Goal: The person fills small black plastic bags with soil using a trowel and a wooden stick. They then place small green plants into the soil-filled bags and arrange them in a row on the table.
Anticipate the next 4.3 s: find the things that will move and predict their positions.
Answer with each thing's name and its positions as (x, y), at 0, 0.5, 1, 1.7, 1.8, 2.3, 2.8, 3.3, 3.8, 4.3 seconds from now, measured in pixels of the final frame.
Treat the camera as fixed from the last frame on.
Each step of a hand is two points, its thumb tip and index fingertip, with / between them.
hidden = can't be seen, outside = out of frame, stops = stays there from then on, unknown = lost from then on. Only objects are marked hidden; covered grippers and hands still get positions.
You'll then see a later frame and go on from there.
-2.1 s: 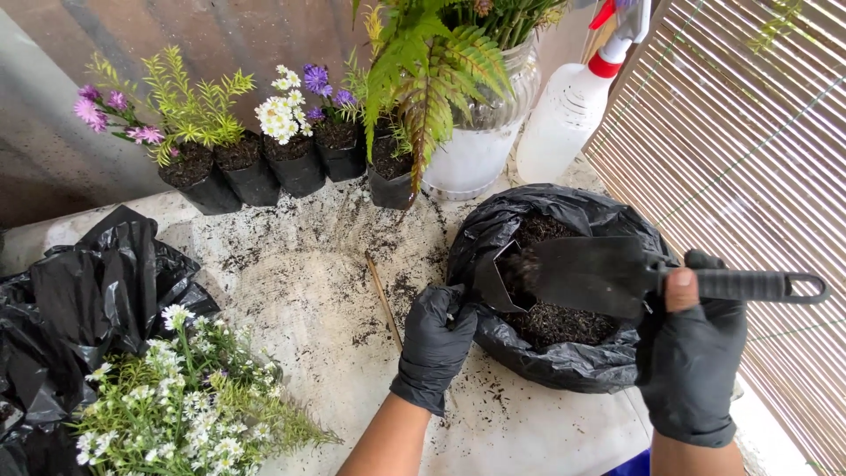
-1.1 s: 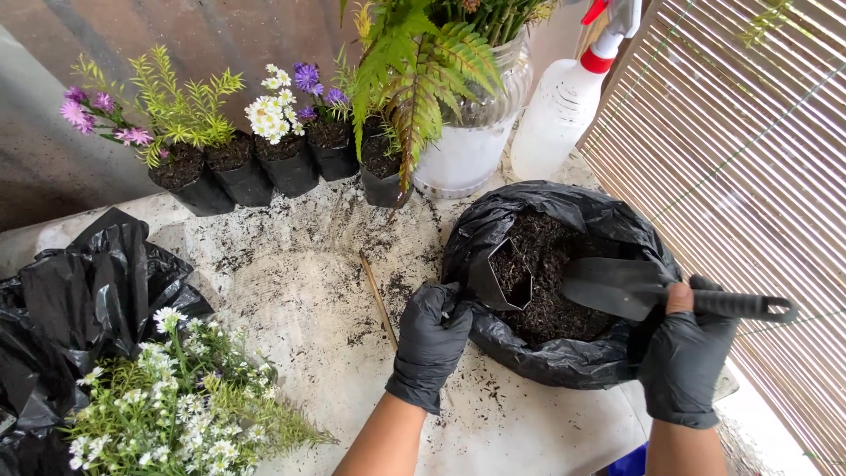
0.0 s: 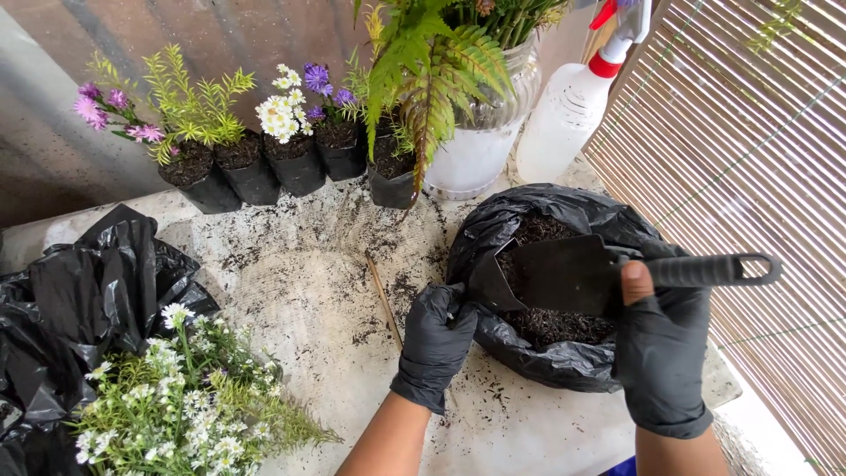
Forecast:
black garden trowel: (619, 275) (578, 261) (597, 294) (572, 316) stops
small black plastic planting bag: (493, 282) (512, 268) (501, 276) (387, 305) (388, 302) (371, 295) (381, 280) (381, 302) (364, 289) (368, 287)
thin wooden stick: (385, 301) (385, 301) (385, 301) (385, 301) (400, 367) (496, 276) (504, 222) (405, 266) (382, 268) (381, 259)
left hand: (468, 302)/(467, 288) (497, 318)/(507, 276) (493, 278)/(484, 278) (358, 265)/(356, 270) (355, 267)/(354, 273) (351, 295)/(352, 262) (394, 290)/(373, 262) (397, 322)/(376, 295) (375, 314)/(365, 288) (368, 315)/(372, 300)
right hand: (633, 268)/(645, 249) (575, 252)/(592, 242) (559, 339)/(561, 304) (407, 363)/(404, 328) (401, 366)/(400, 331) (548, 269)/(550, 253) (539, 205)/(551, 177) (402, 252)/(408, 196) (380, 265)/(369, 230) (381, 267)/(397, 208)

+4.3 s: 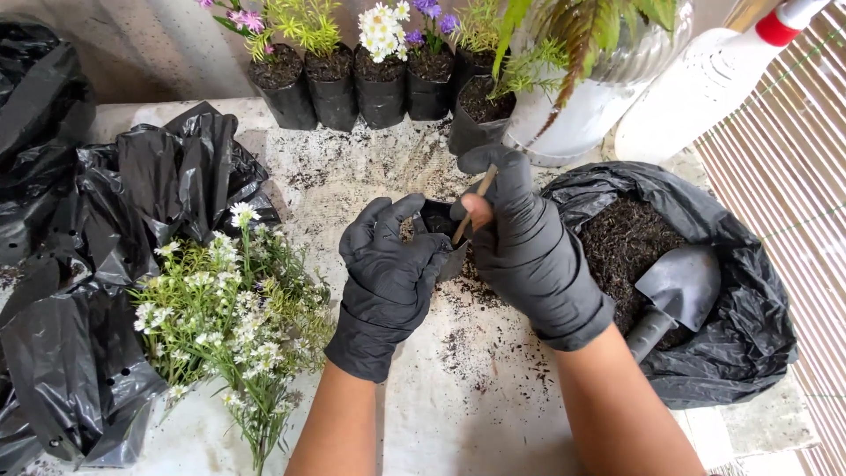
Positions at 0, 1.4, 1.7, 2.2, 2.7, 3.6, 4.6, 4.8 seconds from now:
small black plastic planting bag: (443, 234) (454, 242) (459, 242) (466, 241) (464, 248) (471, 242) (447, 223) (440, 237)
thin wooden stick: (475, 202) (507, 196) (499, 217) (506, 204) (484, 212) (531, 198) (486, 272) (486, 272)
left hand: (436, 263)/(444, 248) (432, 269)/(441, 251) (436, 272)/(445, 260) (448, 256)/(442, 255) (450, 252)/(448, 247) (502, 286)/(420, 214) (417, 252)/(408, 220) (377, 248)/(382, 208)
right hand: (470, 211)/(507, 148) (523, 188)/(527, 150) (500, 200)/(505, 154) (511, 201)/(504, 158) (485, 206)/(488, 161) (558, 175)/(568, 154) (457, 199)/(439, 193) (464, 226)/(454, 209)

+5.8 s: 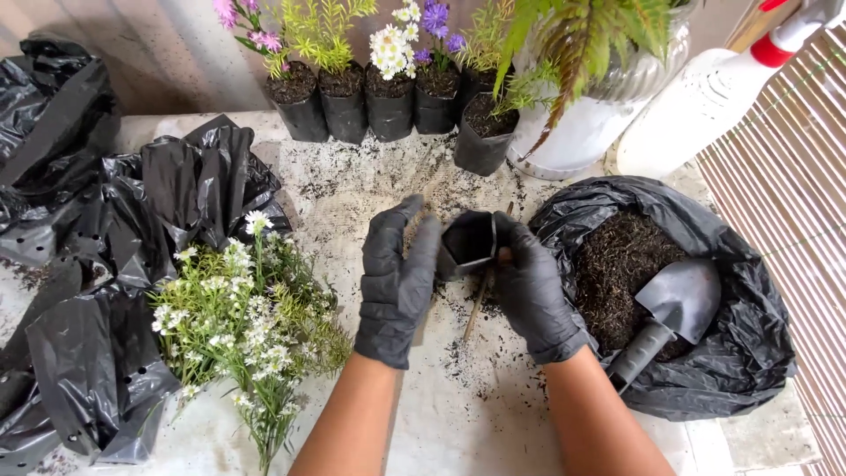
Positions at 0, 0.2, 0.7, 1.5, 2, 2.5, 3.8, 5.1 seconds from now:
black garden trowel: (664, 323) (664, 323) (664, 323) (664, 325) (836, 353) (827, 394) (801, 313) (800, 351)
small black plastic planting bag: (467, 245) (466, 242) (460, 242) (461, 244) (453, 237) (559, 277) (579, 280) (592, 279)
left hand: (443, 224)/(428, 205) (458, 236)/(442, 224) (446, 219)/(440, 220) (488, 266)/(445, 227) (494, 258)/(451, 215) (590, 302)/(562, 247) (581, 308)/(543, 246) (590, 312)/(551, 246)
right hand: (497, 247)/(484, 213) (482, 220)/(477, 196) (476, 209)/(473, 204) (665, 356)/(632, 322) (821, 354)/outside (819, 392)/outside (779, 316)/(808, 290) (806, 356)/(818, 344)

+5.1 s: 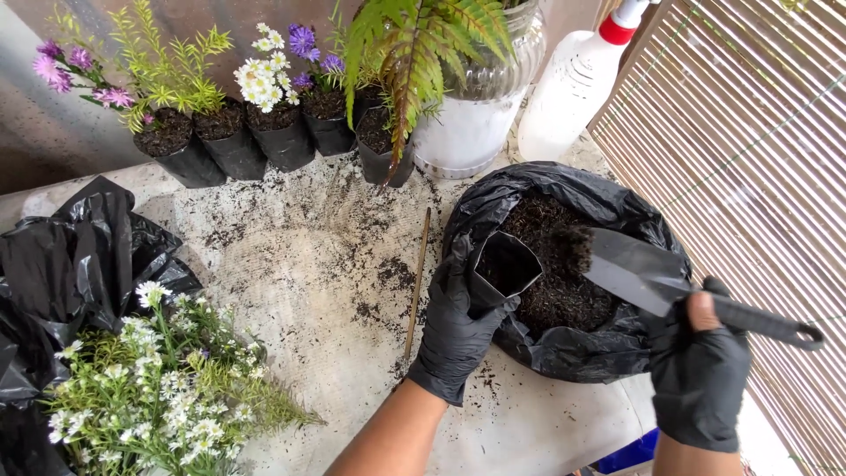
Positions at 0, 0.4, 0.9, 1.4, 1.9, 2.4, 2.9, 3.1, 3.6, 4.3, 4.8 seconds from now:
black garden trowel: (687, 296) (651, 266) (682, 311) (643, 294) (681, 270) (695, 264) (644, 284) (637, 294) (662, 290) (612, 263) (614, 225)
right hand: (696, 297)/(705, 283) (653, 268)/(668, 242) (684, 308)/(705, 292) (648, 294)/(654, 280) (699, 262)/(706, 246) (692, 273)/(748, 250) (637, 293)/(662, 282) (635, 302)/(652, 284) (674, 296)/(676, 279) (611, 268)/(625, 233) (606, 222)/(616, 202)

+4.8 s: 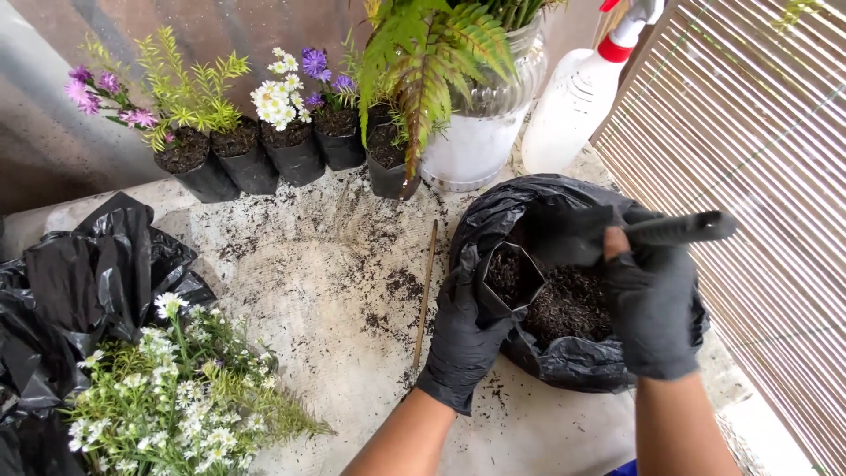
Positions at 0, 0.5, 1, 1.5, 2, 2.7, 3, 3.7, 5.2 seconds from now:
black garden trowel: (619, 234) (647, 255) (705, 296) (686, 300) (677, 282) (693, 312) (656, 305) (670, 278) (704, 308)
right hand: (610, 231)/(619, 212) (646, 260)/(665, 248) (706, 295)/(721, 289) (697, 300)/(701, 290) (690, 279)/(695, 259) (697, 305)/(709, 293) (668, 304)/(671, 289) (690, 275)/(692, 255) (723, 311)/(721, 297)

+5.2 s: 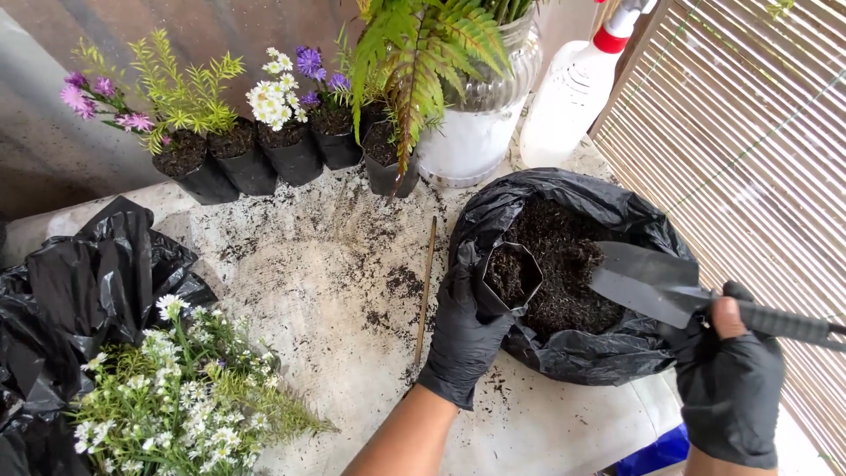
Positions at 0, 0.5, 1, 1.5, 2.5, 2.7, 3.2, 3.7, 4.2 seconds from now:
black garden trowel: (705, 300) (630, 274) (666, 285) (542, 312) stops
small black plastic planting bag: (510, 279) (504, 279) (507, 286) (385, 276) (385, 274) (369, 281) (371, 281) (368, 276) (352, 283)
left hand: (516, 304)/(464, 251) (512, 299)/(464, 251) (515, 310)/(470, 257) (419, 294)/(369, 247) (296, 279)/(314, 248) (275, 263)/(300, 239) (307, 275)/(316, 249) (316, 298)/(344, 246) (284, 293)/(329, 249)
right hand: (724, 302)/(722, 288) (635, 272)/(649, 245) (651, 297)/(669, 298) (511, 303)/(497, 270) (417, 238)/(377, 233) (442, 245)/(398, 225) (434, 251)/(382, 237) (428, 280)/(392, 242) (422, 283)/(387, 241)

